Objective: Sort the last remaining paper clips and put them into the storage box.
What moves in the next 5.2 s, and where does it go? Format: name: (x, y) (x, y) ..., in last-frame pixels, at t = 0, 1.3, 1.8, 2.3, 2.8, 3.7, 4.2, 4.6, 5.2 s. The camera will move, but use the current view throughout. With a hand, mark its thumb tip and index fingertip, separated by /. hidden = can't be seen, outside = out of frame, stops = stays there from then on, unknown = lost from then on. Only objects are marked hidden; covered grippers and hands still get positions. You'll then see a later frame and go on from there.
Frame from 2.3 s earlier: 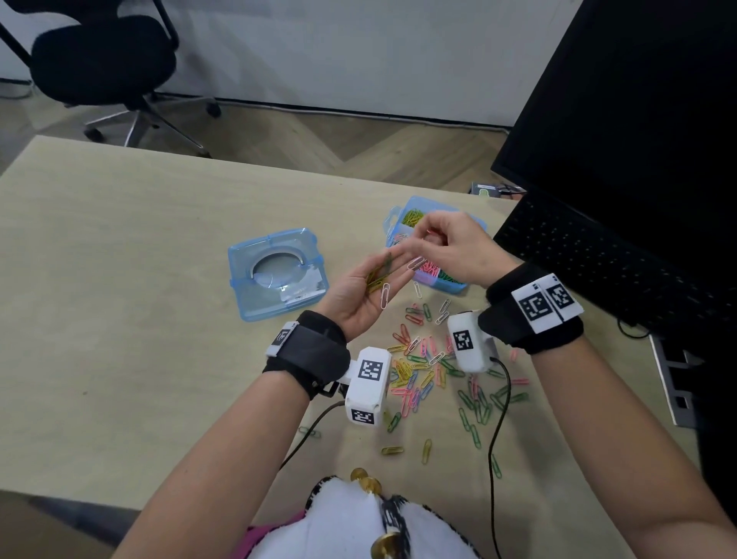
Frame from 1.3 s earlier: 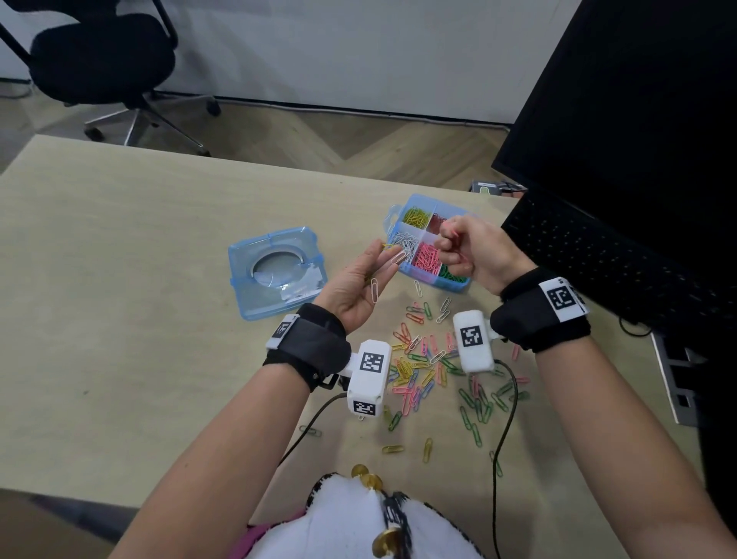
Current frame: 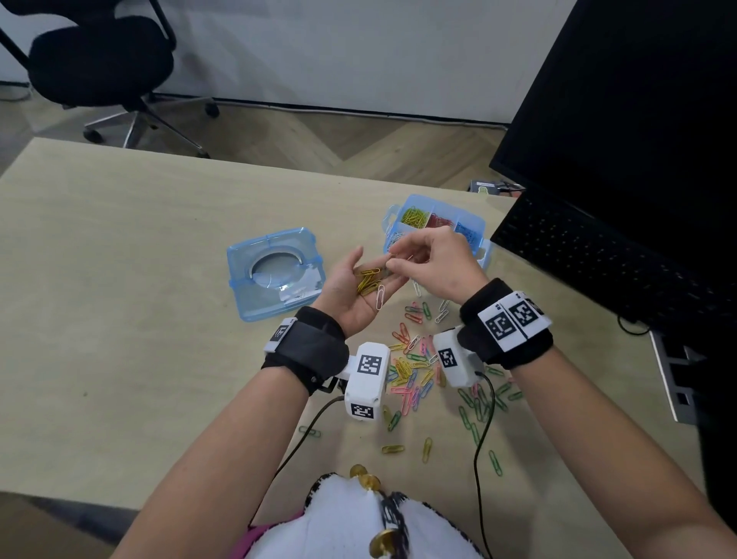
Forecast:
bunch of yellow paper clips: (368, 280) (370, 272) (377, 275) (373, 274) (374, 282) (415, 259) (419, 267) (407, 251) (416, 215)
bunch of white paper clips: (381, 296) (411, 271) hidden hidden hidden hidden hidden (478, 272) (489, 295)
left hand: (362, 249)/(406, 262) (359, 250)/(398, 246) (372, 249)/(410, 256) (376, 255)/(399, 250) (378, 268)/(391, 266) (423, 249)/(455, 249) (427, 259)/(460, 258) (417, 244)/(432, 238) (424, 185)/(421, 203)
right hand: (386, 262)/(390, 251) (403, 244)/(403, 248) (385, 264)/(379, 256) (434, 254)/(438, 262) (463, 254)/(467, 271) (431, 264)/(428, 255) (430, 270)/(432, 270) (469, 261)/(479, 267) (480, 278)/(486, 291)

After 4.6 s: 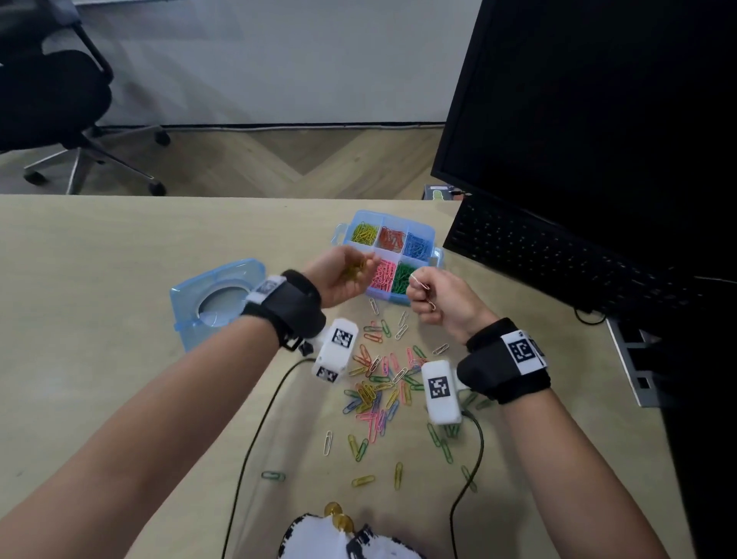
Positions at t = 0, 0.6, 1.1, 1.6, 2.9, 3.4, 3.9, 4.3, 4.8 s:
bunch of yellow paper clips: (354, 272) (364, 231) hidden hidden hidden hidden hidden hidden hidden
bunch of white paper clips: (424, 288) (439, 308) (430, 323) (422, 316) (378, 277) hidden hidden hidden hidden
left hand: (364, 263)/(377, 257) (367, 200)/(369, 219) (348, 213)/(353, 217) (410, 309)/(422, 297) (350, 260)/(354, 261) (327, 258)/(328, 256) (353, 273)/(347, 262) (337, 281)/(338, 267) (354, 285)/(356, 278)
right hand: (415, 277)/(423, 284) (430, 291)/(436, 305) (433, 298)/(410, 305) (433, 276)/(404, 289) (370, 256)/(364, 266) (357, 250)/(357, 252) (362, 263)/(363, 260) (400, 282)/(398, 284) (423, 274)/(422, 275)

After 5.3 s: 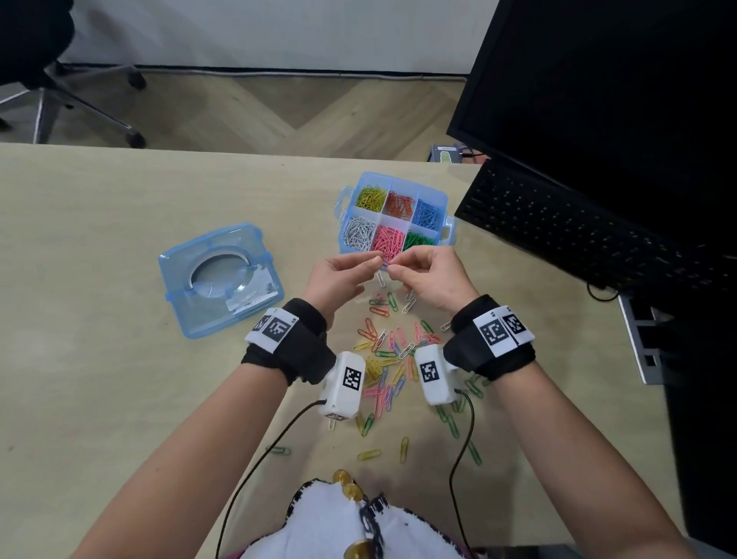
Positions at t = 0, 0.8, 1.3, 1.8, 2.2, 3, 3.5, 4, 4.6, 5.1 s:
handful of mixed-colour paper clips: hidden hidden hidden hidden hidden (404, 351) (388, 345) (381, 352) (393, 365) (362, 367)
pile of assorted paper clips: (391, 363) (391, 363) (414, 382) (428, 369) (443, 379) (409, 393) stops
left hand: (380, 258)/(383, 253) (336, 346)/(341, 339) (390, 484)/(374, 358) (410, 358)/(411, 316) (456, 384)/(441, 316) (403, 351)/(406, 347) (395, 324)/(380, 347) (375, 322)/(397, 342) (390, 336)/(416, 353) (363, 343)/(374, 350)
right hand: (388, 269)/(390, 269) (470, 350)/(469, 337) (497, 404)/(521, 372) (493, 402)/(518, 371) (491, 405)/(514, 373) (490, 408)/(517, 370) (446, 408)/(493, 369) (445, 378)/(442, 378) (430, 367)/(438, 352) (466, 449)/(478, 431)

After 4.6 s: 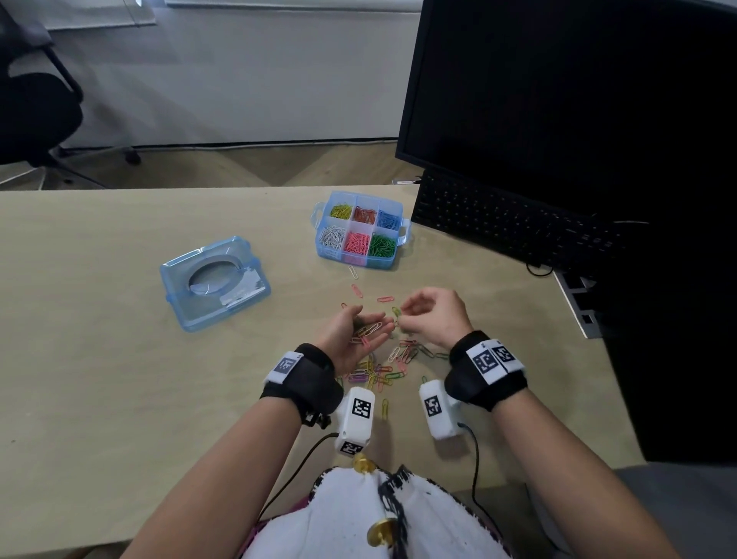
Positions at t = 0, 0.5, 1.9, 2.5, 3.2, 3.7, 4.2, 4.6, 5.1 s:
handful of mixed-colour paper clips: (367, 331) (340, 334) (355, 351) (364, 340) (364, 314) (362, 306) (348, 302) (331, 299) (342, 291)
bunch of green paper clips: hidden (339, 330) (357, 349) (366, 338) (372, 309) (370, 296) (392, 274) (393, 238) hidden
left hand: (362, 307)/(385, 317) (340, 315)/(349, 315) (356, 332)/(371, 335) (362, 323)/(387, 326) (358, 289)/(391, 294) (360, 282)/(391, 284) (343, 283)/(373, 282) (326, 283)/(354, 278) (330, 269)/(362, 270)
right hand: (397, 325)/(403, 311) (439, 399)/(447, 383) (432, 353)/(433, 350) (444, 357)/(433, 336) (417, 295)/(402, 286) (372, 297)/(381, 293) (388, 243)/(383, 265) (390, 226)/(380, 230) (362, 241)/(356, 236)

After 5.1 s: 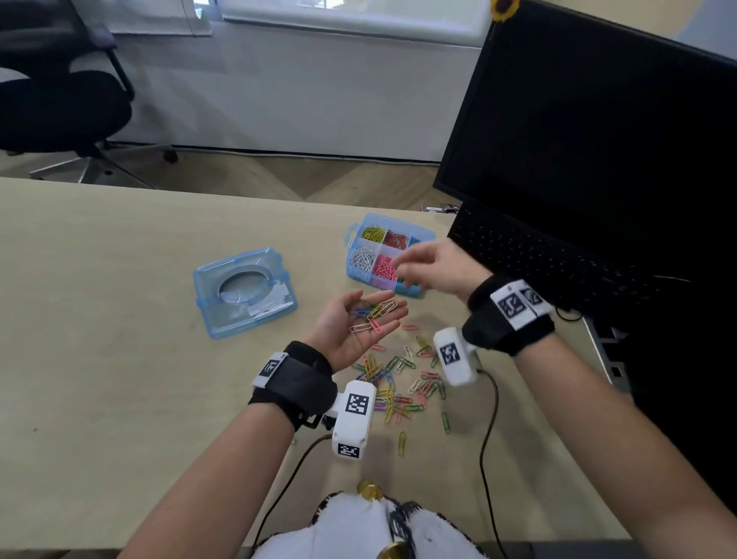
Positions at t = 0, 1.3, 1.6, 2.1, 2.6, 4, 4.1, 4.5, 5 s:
handful of mixed-colour paper clips: (373, 317) (349, 312) (349, 316) (354, 313) (349, 308) hidden hidden hidden hidden
a few yellow paper clips: (381, 309) hidden (362, 307) (363, 302) (377, 290) (429, 299) (438, 299) (452, 293) (444, 286)
left hand: (363, 294)/(395, 298) (343, 291)/(373, 290) (345, 303)/(372, 299) (346, 293)/(379, 296) (354, 299)/(369, 283) (368, 275)/(376, 276) (388, 260)/(396, 260) (426, 209)/(419, 220) (420, 276)/(419, 283)
right hand: (399, 271)/(393, 264) (353, 298)/(349, 295) (391, 271)/(393, 268) (367, 303)/(360, 293) (381, 288)/(370, 292) (401, 305)/(406, 305) (410, 304)/(417, 304) (428, 293)/(434, 294) (419, 286)/(423, 284)

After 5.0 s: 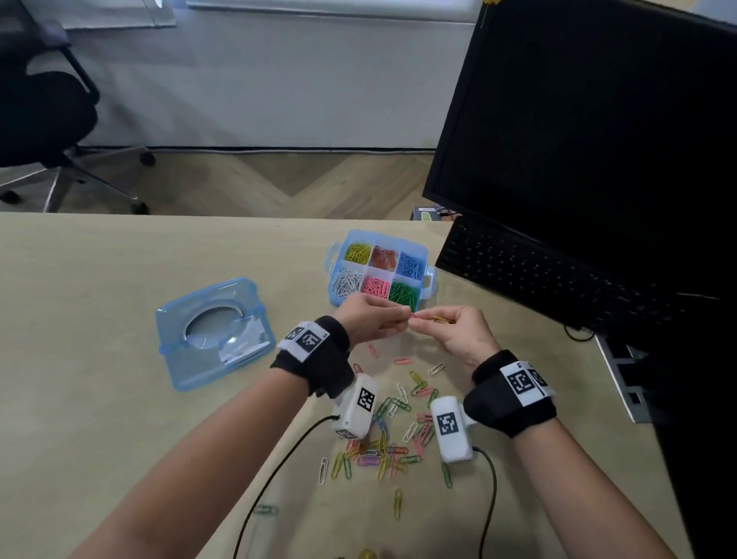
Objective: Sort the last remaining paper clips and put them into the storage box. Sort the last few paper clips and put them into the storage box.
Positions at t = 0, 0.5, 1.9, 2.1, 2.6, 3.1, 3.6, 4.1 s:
a few yellow paper clips: (439, 319) (422, 321) hidden hidden hidden (371, 290) hidden hidden
left hand: (410, 310)/(410, 316) (391, 309)/(393, 317) (320, 363)/(323, 358) (320, 365)/(326, 364) (330, 353)/(334, 353) (326, 352)/(334, 352) (318, 394)/(324, 391) (267, 499)/(236, 457)
right hand: (410, 321)/(415, 317) (397, 317)/(399, 323) (399, 290)/(394, 290) (376, 291)/(369, 292) (376, 318)/(371, 316) (367, 303)/(368, 298) (396, 298)/(396, 292) (491, 495)/(513, 441)

